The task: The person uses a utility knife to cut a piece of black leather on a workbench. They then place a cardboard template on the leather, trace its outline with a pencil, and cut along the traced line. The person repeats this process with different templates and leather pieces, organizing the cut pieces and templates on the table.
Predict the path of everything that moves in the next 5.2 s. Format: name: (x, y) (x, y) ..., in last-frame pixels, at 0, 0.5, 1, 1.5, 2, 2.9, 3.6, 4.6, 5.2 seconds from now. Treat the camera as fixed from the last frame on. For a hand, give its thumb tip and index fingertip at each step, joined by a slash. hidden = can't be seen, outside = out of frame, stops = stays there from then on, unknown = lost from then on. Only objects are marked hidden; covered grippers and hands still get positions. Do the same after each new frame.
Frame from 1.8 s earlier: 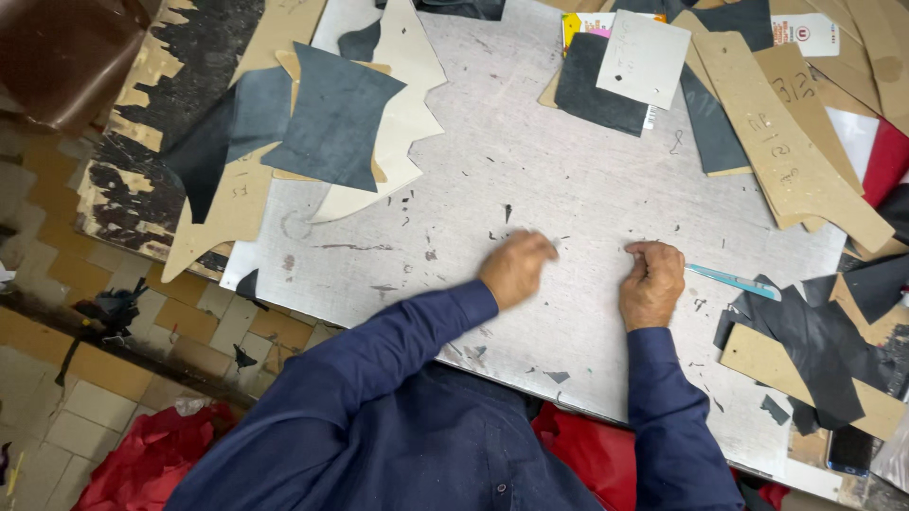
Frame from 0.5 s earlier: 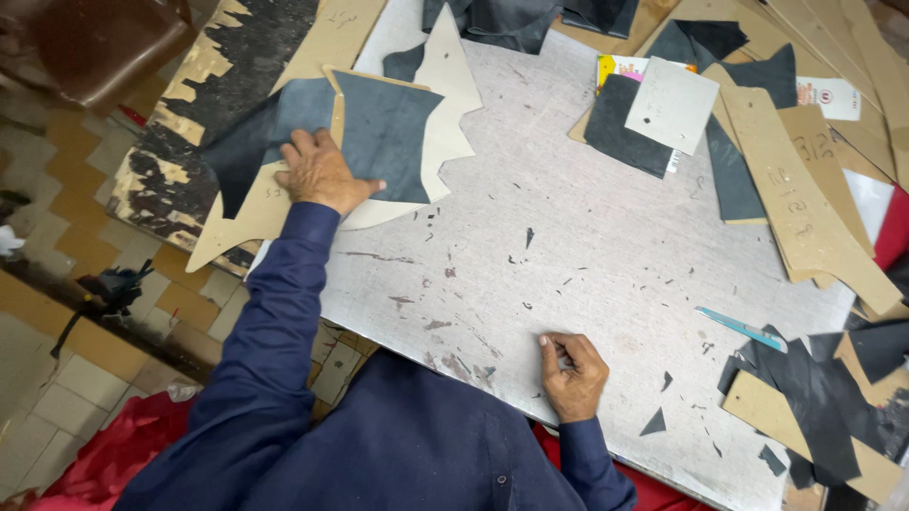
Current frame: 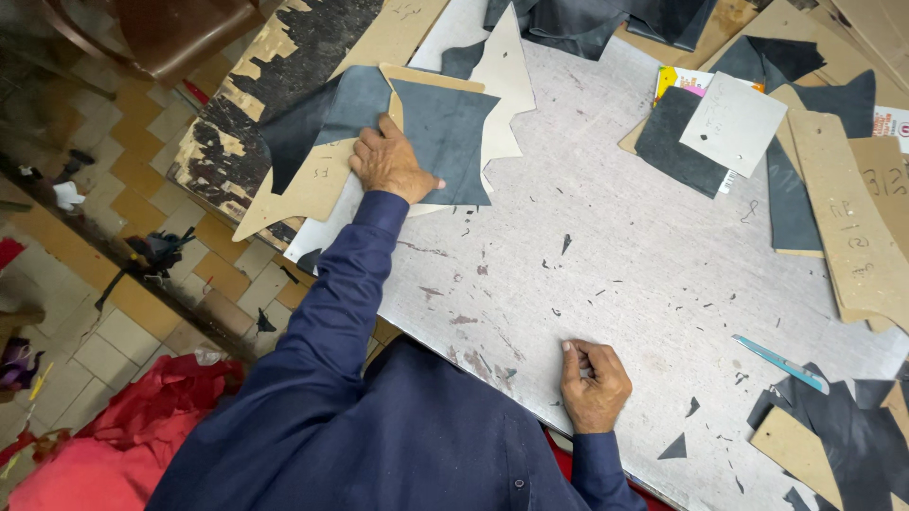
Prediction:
dark hourglass-shaped leather piece with cardboard backing: (443, 139) (520, 212) (663, 324) (675, 327) (672, 326) hidden (697, 332) stops
long dark leather strip: (330, 114) (330, 114) (369, 92) (392, 89) (474, 137) (745, 297) (676, 279) (631, 289) (585, 225)
long brown cardboard template: (321, 173) (321, 173) (321, 173) (403, 44) (474, 131) (626, 319) (483, 323) hidden hidden
left hand: (441, 185)/(377, 117) (504, 252)/(487, 194) (445, 118)/(425, 75) (398, 96)/(340, 61) unknown
right hand: (569, 345)/(572, 344) (586, 339)/(595, 321) (659, 342)/(678, 329) (671, 342)/(691, 329) (673, 342)/(696, 329) (748, 388)/(689, 330) (761, 280)/(791, 266) (741, 272)/(765, 256) (732, 263)/(793, 239)

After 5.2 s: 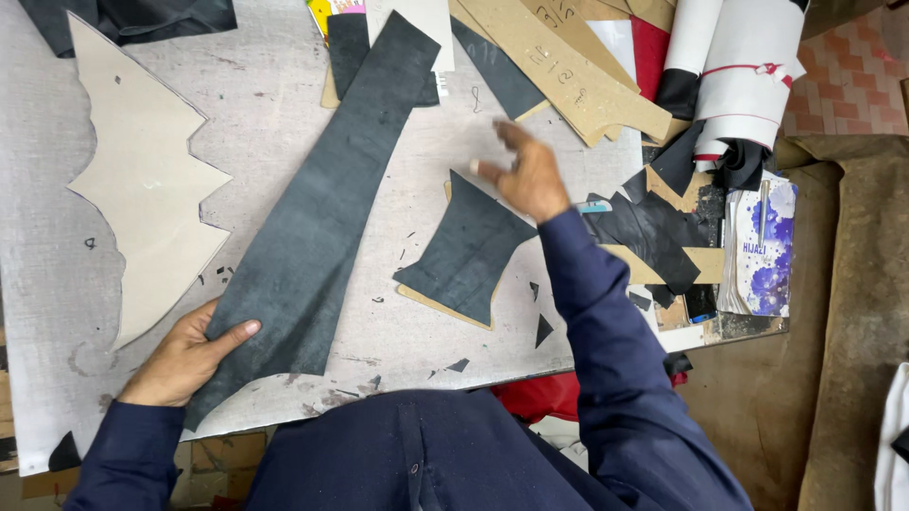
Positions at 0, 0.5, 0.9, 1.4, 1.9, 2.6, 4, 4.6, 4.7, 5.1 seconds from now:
dark hourglass-shaped leather piece with cardboard backing: (466, 251) (456, 269) (464, 303) (349, 231) (334, 219) outside (385, 19) stops
long dark leather strip: (324, 220) (341, 223) (338, 230) (325, 308) (315, 330) (337, 119) (329, 123) stops
cream bat-wing-shaped piece: (146, 182) (146, 182) (146, 182) (146, 182) (146, 182) (146, 182) (153, 173) (192, 215) (255, 207) (339, 51)
left hand: (253, 332)/(264, 311) (296, 271)/(298, 251) (297, 266)/(304, 248) (280, 247)/(291, 237) (306, 240)/(311, 236) outside (194, 282)/(91, 244) (261, 292)/(223, 266) (342, 280)/(284, 254) (418, 194)/(359, 148)
right hand: (474, 167)/(505, 115) (469, 270)/(498, 206) (493, 274)/(482, 255) (396, 304)/(396, 312) (449, 253)/(467, 259) (452, 246)/(469, 255) (448, 249)/(462, 258) (453, 254)/(470, 262) (455, 253)/(471, 261) (464, 251)/(477, 257)

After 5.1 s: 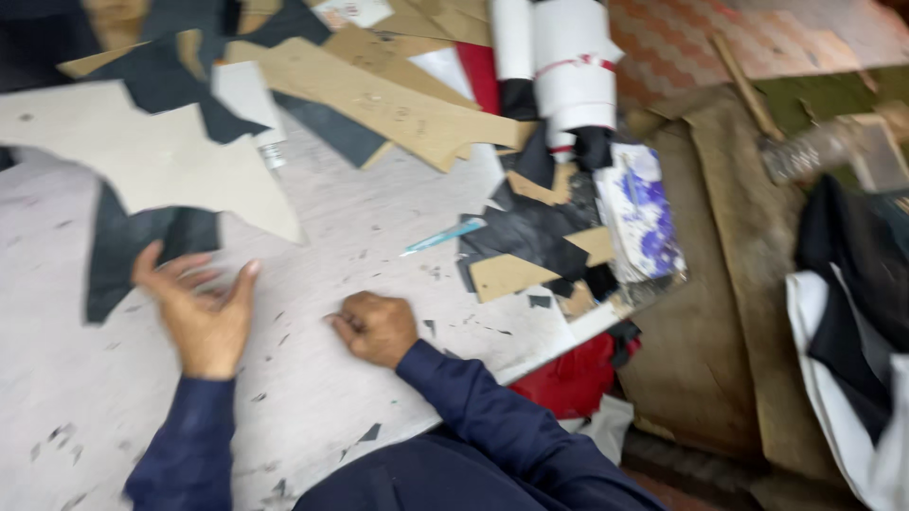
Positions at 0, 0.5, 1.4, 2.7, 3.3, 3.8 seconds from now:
cream bat-wing-shaped piece: (149, 153) (193, 156) stops
left hand: (258, 279)/(169, 254) (341, 375)/(294, 330) (344, 380)/(298, 333) (346, 389)/(294, 340) (380, 458)/(364, 394) (385, 473)/(414, 431)
right hand: (331, 319)/(347, 319) (348, 330)/(354, 319) (399, 397)/(404, 348) (395, 396)/(400, 350) (388, 398)/(423, 314) (407, 429)/(411, 338)

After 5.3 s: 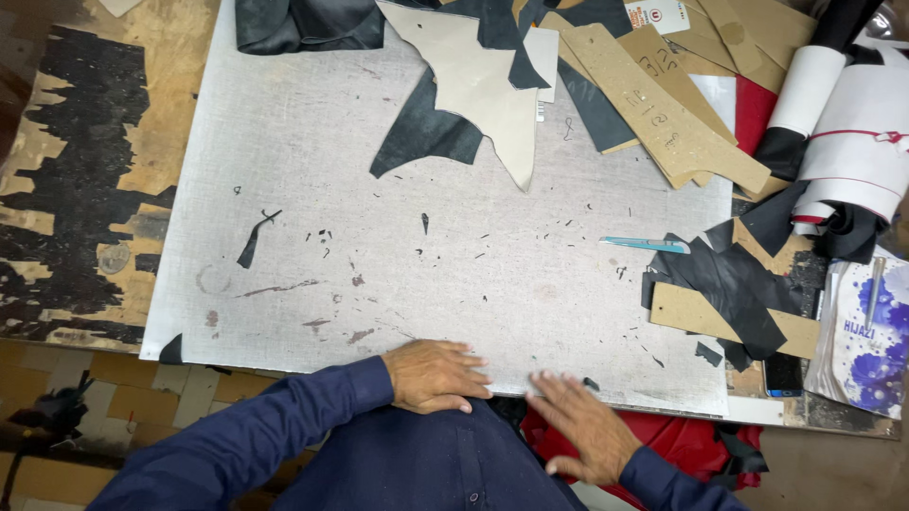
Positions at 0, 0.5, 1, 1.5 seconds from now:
long dark leather strip: (423, 131) (423, 131) (465, 146) (494, 154)
cream bat-wing-shaped piece: (476, 82) (476, 82) (492, 91) (515, 88)
left hand: (469, 395)/(488, 367) (417, 128)/(387, 101) (494, 74)/(444, 57) (519, 66)/(462, 38)
right hand: (548, 463)/(535, 393) (558, 359)/(568, 330) (553, 323)/(594, 294) (554, 321)/(592, 294)

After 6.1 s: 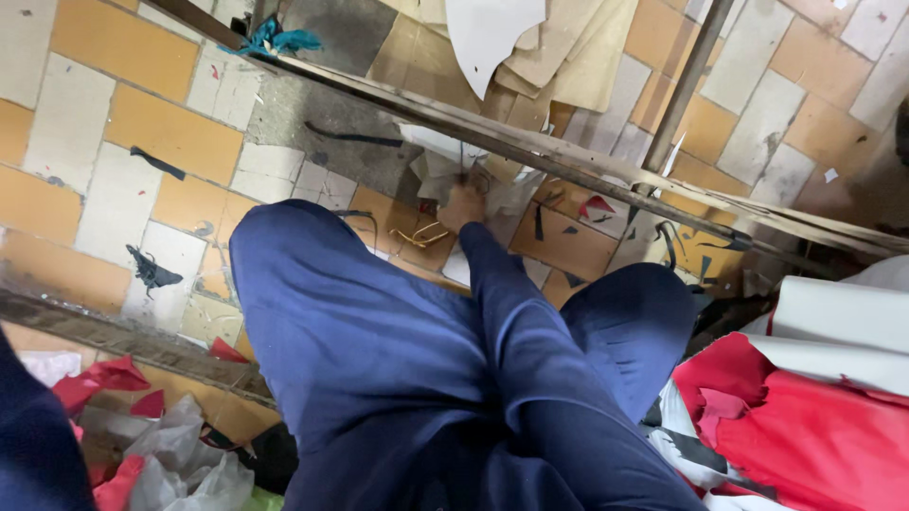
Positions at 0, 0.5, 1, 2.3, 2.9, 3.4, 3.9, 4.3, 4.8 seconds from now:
bundle of white pattern templates on a blue string: (462, 163) (454, 188) (456, 235) (521, 287) (566, 314) (689, 383) (676, 364) (683, 359) (676, 356)
right hand: (428, 201)/(443, 181) (419, 261)/(425, 244) (440, 296)/(436, 285) (568, 412)/(549, 413) (667, 461)/(669, 458) outside (743, 467)/(748, 440) (754, 464)/(781, 440) (773, 462)/(801, 441)

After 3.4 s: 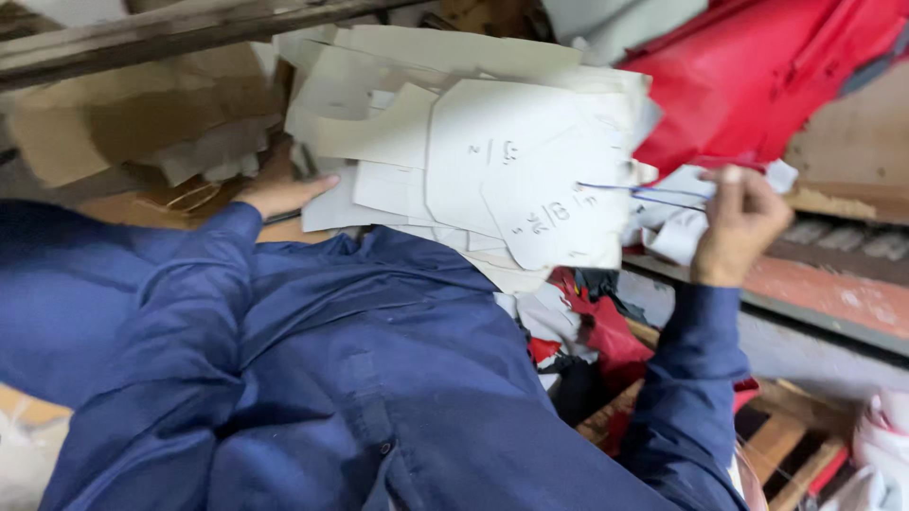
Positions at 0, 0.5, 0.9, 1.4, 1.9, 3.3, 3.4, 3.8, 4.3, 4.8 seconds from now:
bundle of white pattern templates on a blue string: (476, 153) (466, 145) (467, 136) (447, 139) (447, 123) (426, 93) (422, 94) (414, 108) (410, 94) (393, 87)
left hand: (357, 171)/(308, 118) (377, 172)/(319, 118) (349, 157)/(278, 109) (232, 142)/(223, 127) (157, 158)/(265, 74) (450, 164)/(380, 53) (448, 165)/(366, 59) (433, 180)/(335, 93) (404, 189)/(343, 99) (352, 160)/(329, 87)
right hand: (723, 167)/(703, 179) (567, 190)/(567, 164) (576, 179)/(588, 143) (590, 167)/(602, 131) (569, 167)/(579, 135) (483, 185)/(522, 94) (485, 170)/(518, 95) (520, 124)/(520, 123) (485, 141)/(494, 112) (505, 125)/(524, 130)

